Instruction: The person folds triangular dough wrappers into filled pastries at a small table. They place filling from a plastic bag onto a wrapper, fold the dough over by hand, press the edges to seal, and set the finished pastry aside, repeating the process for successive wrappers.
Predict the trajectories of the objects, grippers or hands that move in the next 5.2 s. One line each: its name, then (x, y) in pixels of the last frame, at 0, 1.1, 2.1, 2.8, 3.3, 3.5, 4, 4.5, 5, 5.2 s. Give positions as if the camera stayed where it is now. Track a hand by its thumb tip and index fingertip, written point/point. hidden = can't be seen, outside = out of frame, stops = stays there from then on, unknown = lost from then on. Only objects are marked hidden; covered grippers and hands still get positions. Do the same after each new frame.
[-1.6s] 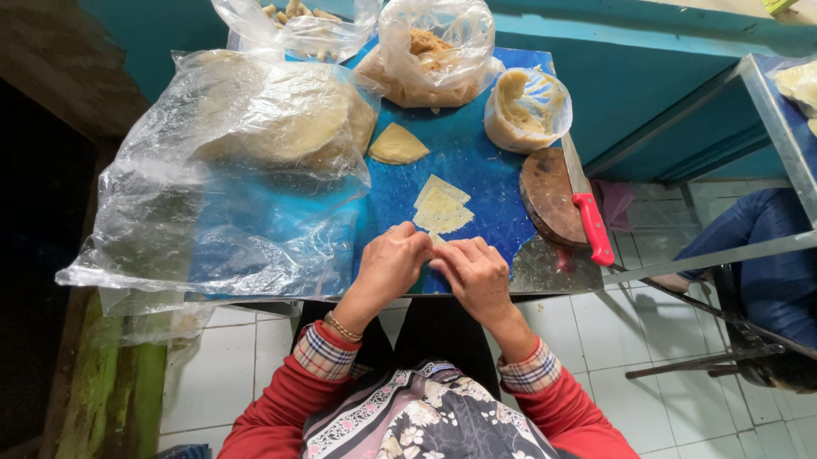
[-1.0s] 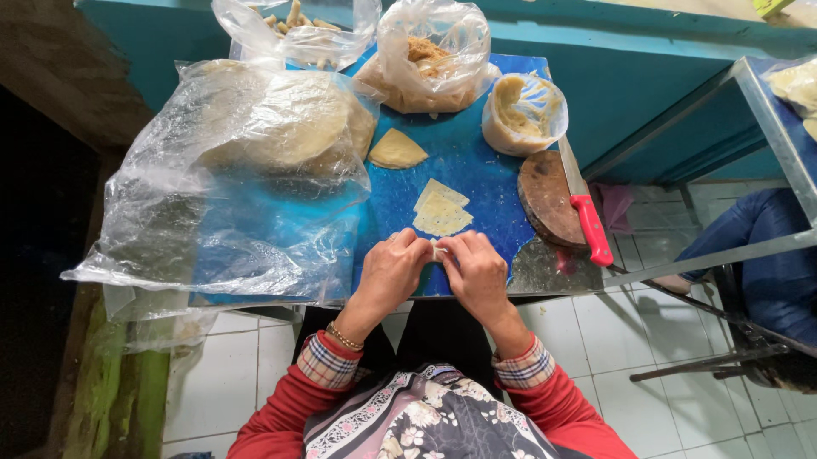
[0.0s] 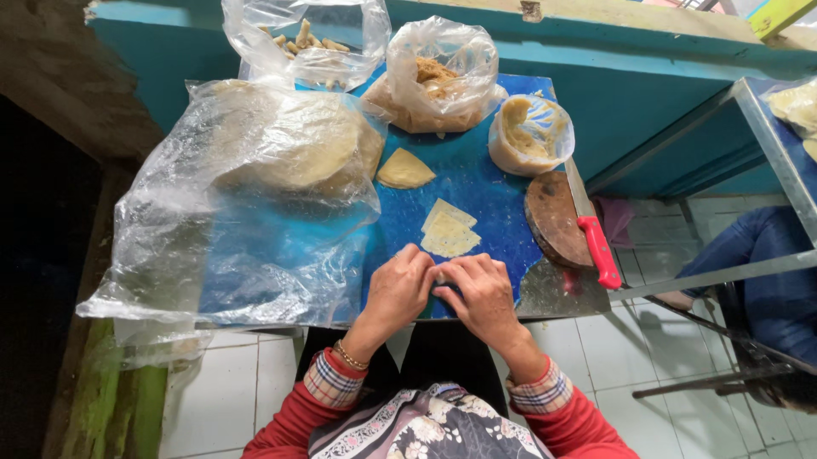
small plastic spoon: hidden (442, 91) (469, 81) (467, 224) (463, 230) (469, 230) (474, 153) (453, 80) (476, 180) (464, 229)
left hand: (436, 268)/(429, 272) (447, 280)/(441, 251) (443, 276)/(440, 253) (438, 245)/(447, 223) (424, 249)/(432, 230) (427, 246)/(427, 232) (430, 248)/(421, 244) (434, 250)/(425, 246) (428, 242)/(426, 230) (424, 241)/(423, 229)
right hand: (438, 292)/(441, 270) (532, 120)/(533, 117) (487, 78)/(484, 85) (490, 226)/(486, 220) (495, 237)/(483, 229) (497, 238)/(490, 232) (505, 155)/(501, 152) (466, 65)/(472, 68) (505, 175)/(502, 174) (492, 227)/(489, 220)

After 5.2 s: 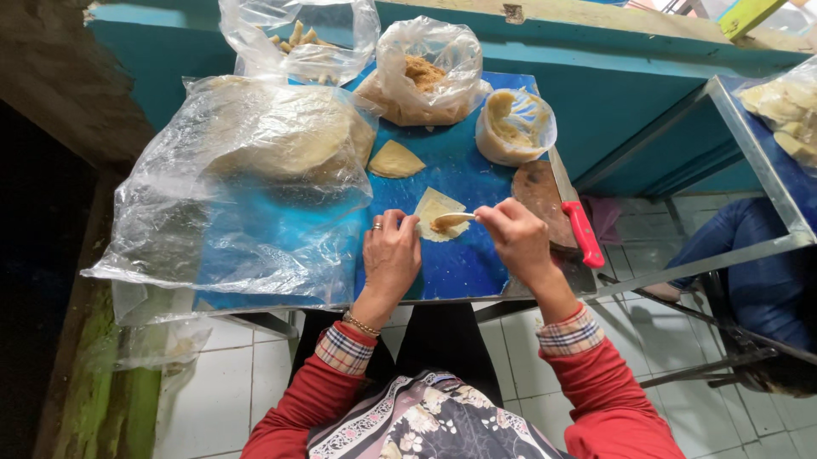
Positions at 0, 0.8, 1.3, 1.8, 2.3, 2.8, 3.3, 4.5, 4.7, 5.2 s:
triangular dough wrapper: (442, 223) (442, 223) (442, 223) (441, 226) (434, 230) (436, 236) (437, 242) (437, 250) stops
small plastic spoon: (454, 219) (460, 84) hidden hidden hidden hidden hidden hidden hidden hidden
left hand: (416, 233)/(415, 221) (422, 237)/(415, 233) (427, 236)/(417, 233) (428, 230)/(423, 223) (425, 231)/(426, 226) (435, 253)/(428, 250) (432, 245)/(427, 241) (430, 261)/(431, 261) stops
right hand: (482, 217)/(479, 210) (486, 84)/(480, 84) (465, 168)/(468, 166) (454, 227)/(461, 220) (439, 242)/(436, 228) (440, 250)/(442, 246) (442, 244)/(444, 238) (441, 263)/(444, 257) stops

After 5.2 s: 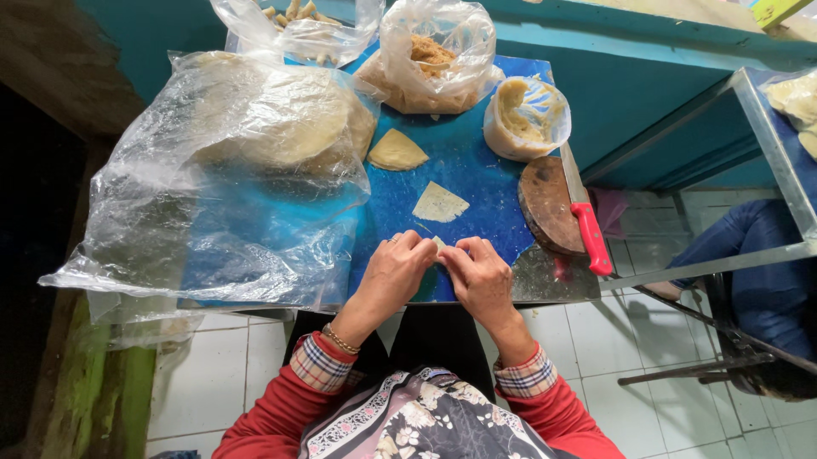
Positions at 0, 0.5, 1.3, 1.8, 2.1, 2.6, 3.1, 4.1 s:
triangular dough wrapper: (439, 247) (437, 247) (345, 4) hidden hidden hidden hidden hidden
small plastic spoon: hidden hidden hidden (441, 75) (446, 65) (467, 112) (454, 197) hidden
left hand: (431, 259)/(428, 256) (432, 252)/(432, 243) (435, 242)/(429, 247) (447, 255)/(438, 258) (439, 249)/(434, 250) (428, 236)/(424, 227) (416, 225)/(419, 207) (423, 232)/(422, 219)
right hand: (443, 259)/(444, 252) (435, 264)/(442, 231) (353, 7)/outside (449, 81)/(457, 78) (463, 46)/(463, 54) (497, 110)/(492, 118) (485, 199)/(477, 193) (444, 44)/(443, 46)

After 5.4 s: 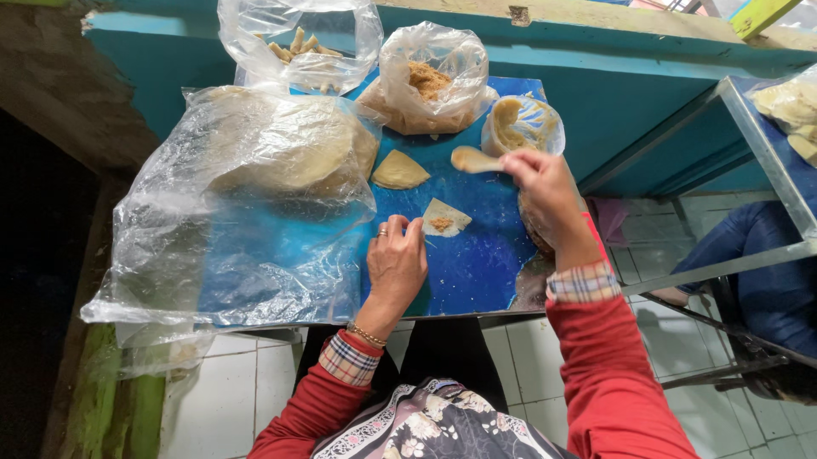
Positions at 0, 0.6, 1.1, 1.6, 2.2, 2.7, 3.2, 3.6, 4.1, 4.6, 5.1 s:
triangular dough wrapper: (443, 219) (443, 219) (439, 216) (441, 216) (432, 211) (435, 207) (433, 205) (439, 210) stops
left hand: (421, 237)/(420, 227) (423, 240)/(420, 235) (415, 214)/(410, 213) (432, 220)/(430, 209) (430, 206)/(428, 203) (427, 205)/(425, 206) (429, 200)/(419, 193) (429, 215)/(429, 212) (430, 204)/(424, 207) (429, 211)/(430, 211) (431, 208)/(433, 207)
right hand: (507, 161)/(501, 162) (458, 134)/(455, 121) (456, 210)/(461, 206) (445, 230)/(444, 216) (435, 208)/(439, 204) (443, 217)/(442, 208) (440, 216)/(440, 209) (441, 214)/(440, 212) (440, 211)/(447, 205) (439, 209)/(440, 206) (446, 206)/(445, 201)

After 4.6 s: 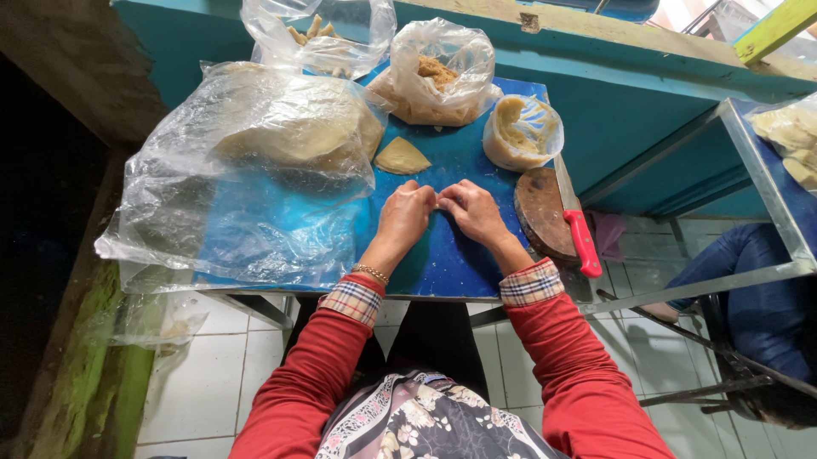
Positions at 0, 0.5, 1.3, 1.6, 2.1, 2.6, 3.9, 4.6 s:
thin bunch of triangular wrappers: hidden hidden hidden hidden (410, 164) (440, 129) (464, 205) (453, 204)
triangular dough wrapper: hidden hidden hidden hidden hidden hidden (419, 224) (420, 243)
left hand: (429, 203)/(430, 203) (432, 200)/(433, 200) (416, 232)/(425, 220) (421, 239)/(428, 229) (424, 236)/(431, 228) (416, 204)/(421, 190) (412, 219)/(415, 217) (409, 239)/(413, 233)
right hand: (439, 201)/(440, 199) (446, 198)/(446, 193) (430, 102)/(418, 88) (390, 17)/(383, 3) (419, 162)/(418, 155) (454, 118)/(446, 118) (481, 189)/(473, 195) (460, 235)/(440, 235)

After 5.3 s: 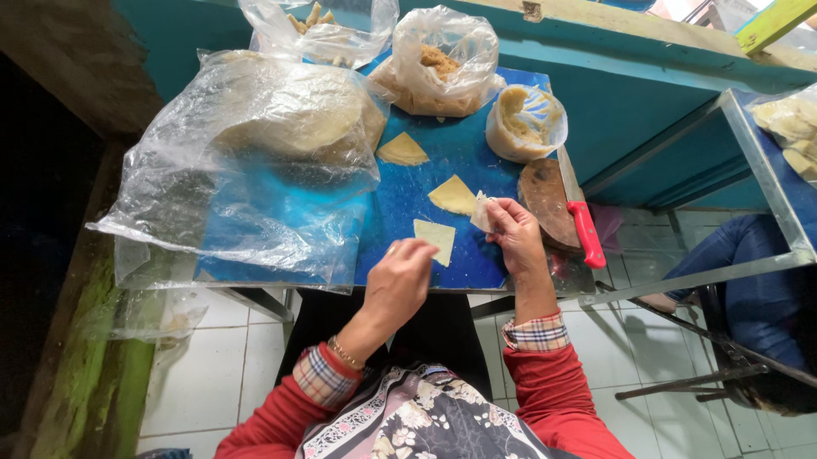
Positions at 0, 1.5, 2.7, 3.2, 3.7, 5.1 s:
thin bunch of triangular wrappers: (453, 196) (452, 199) (458, 230) (415, 235) (420, 251) (442, 251)
triangular dough wrapper: (435, 240) (435, 240) (435, 240) (436, 249) (447, 197) (449, 199)
crumpled dough wrapper piece: (483, 213) (425, 161) stops
left hand: (428, 260)/(434, 249) (435, 241)/(437, 236) (445, 240)/(446, 221) (409, 236)/(403, 221) (421, 247)/(419, 236) (436, 251)/(436, 249)
right hand: (494, 204)/(490, 202) (442, 194)/(445, 174) (467, 238)/(462, 226) (448, 242)/(453, 236) (460, 192)/(449, 168) (447, 263)/(450, 258)

